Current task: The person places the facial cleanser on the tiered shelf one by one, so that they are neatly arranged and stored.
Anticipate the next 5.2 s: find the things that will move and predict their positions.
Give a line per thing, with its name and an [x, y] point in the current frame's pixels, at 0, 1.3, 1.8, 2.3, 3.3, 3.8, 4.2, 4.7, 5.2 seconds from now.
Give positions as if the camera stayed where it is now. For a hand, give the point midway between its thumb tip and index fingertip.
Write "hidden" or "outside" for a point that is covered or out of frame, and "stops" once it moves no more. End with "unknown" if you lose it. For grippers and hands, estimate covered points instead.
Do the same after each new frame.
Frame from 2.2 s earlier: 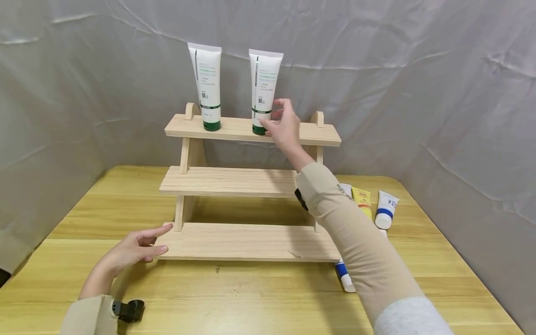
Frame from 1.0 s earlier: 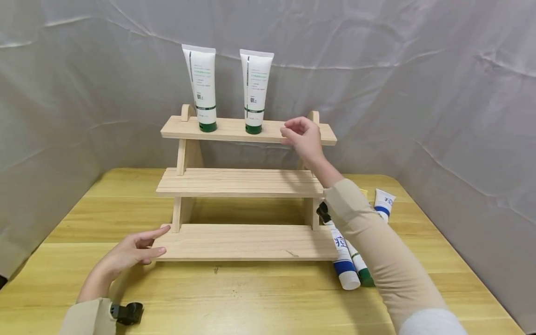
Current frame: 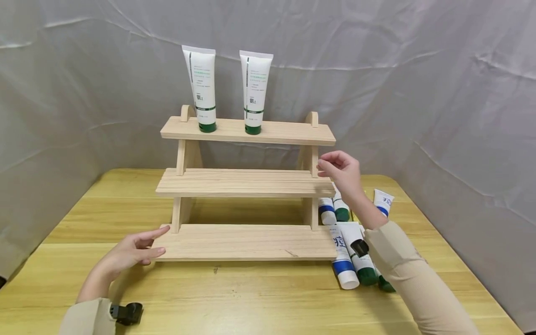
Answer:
white tube with green cap: [384, 284] [384, 284] [384, 284] [384, 284] [384, 284] [374, 255] [375, 255] [377, 259] [384, 250]
right hand: [321, 160] [375, 201] [383, 219] [397, 235] [388, 253] [383, 251] [381, 253] [382, 254] [387, 247]

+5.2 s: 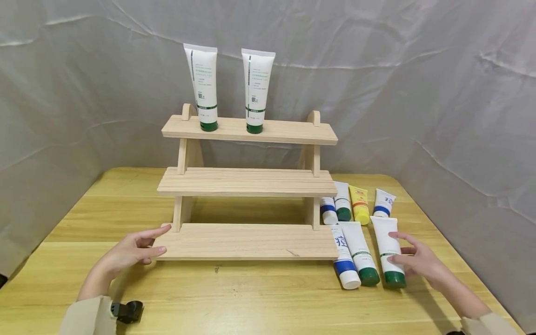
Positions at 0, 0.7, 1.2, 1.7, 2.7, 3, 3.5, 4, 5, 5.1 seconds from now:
white tube with green cap: [389, 251] [386, 230] [379, 206] [372, 181] [346, 136] [339, 123] [327, 107] [318, 94] [302, 94] [302, 94]
right hand: [389, 247] [388, 225] [379, 206] [373, 178] [343, 141] [334, 132] [320, 117] [310, 109] [300, 111] [300, 111]

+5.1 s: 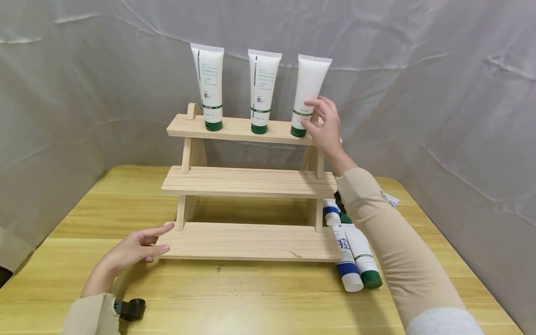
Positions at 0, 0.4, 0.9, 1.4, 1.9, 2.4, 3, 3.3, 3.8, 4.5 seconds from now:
right hand: [306, 112] [316, 114] [330, 128] [346, 148] [360, 175] [367, 199] [371, 230] [372, 238] [365, 245] [362, 248]

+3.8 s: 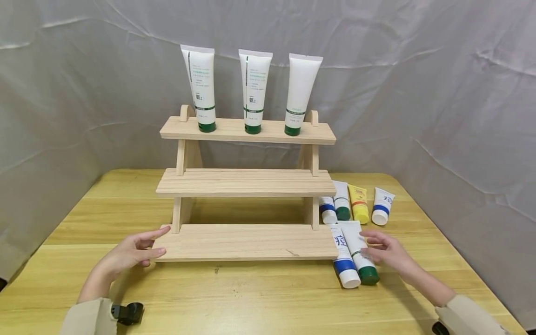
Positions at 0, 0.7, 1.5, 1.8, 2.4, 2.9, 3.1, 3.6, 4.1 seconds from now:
white tube with green cap: [358, 252] [358, 253] [364, 248] [370, 239] [369, 224] [357, 214] [354, 210] [345, 203] [328, 195]
right hand: [361, 241] [359, 245] [366, 242] [370, 234] [369, 219] [356, 211] [353, 208] [345, 198] [330, 192]

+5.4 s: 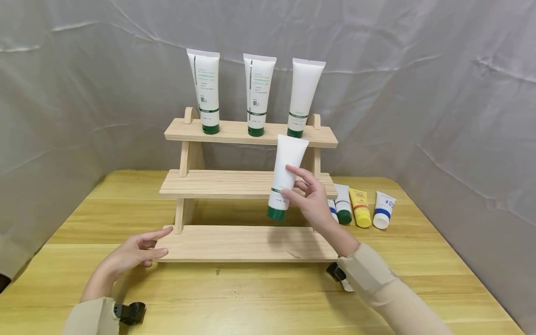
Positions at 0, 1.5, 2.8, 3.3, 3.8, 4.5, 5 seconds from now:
white tube with green cap: [286, 177] [233, 151] [217, 152] [211, 151] stops
right hand: [286, 178] [232, 157] [226, 176] [222, 176] [241, 175] [268, 185] [284, 197]

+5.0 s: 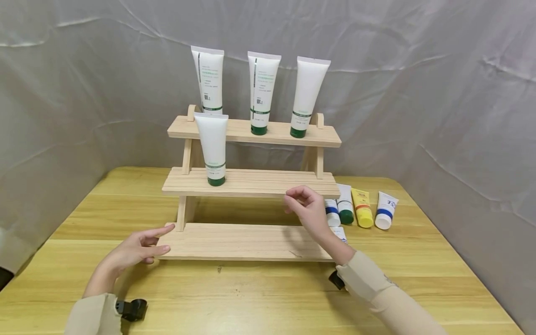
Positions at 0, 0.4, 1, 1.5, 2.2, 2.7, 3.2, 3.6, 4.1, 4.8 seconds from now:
white tube with blue band: [339, 235] [339, 235] [339, 235] [339, 235] [339, 235] [339, 235] [348, 256] [348, 258] [354, 259] [360, 249]
right hand: [287, 196] [302, 207] [332, 221] [348, 231] [350, 244] [345, 247] [343, 248] [343, 249] [349, 251] [356, 236]

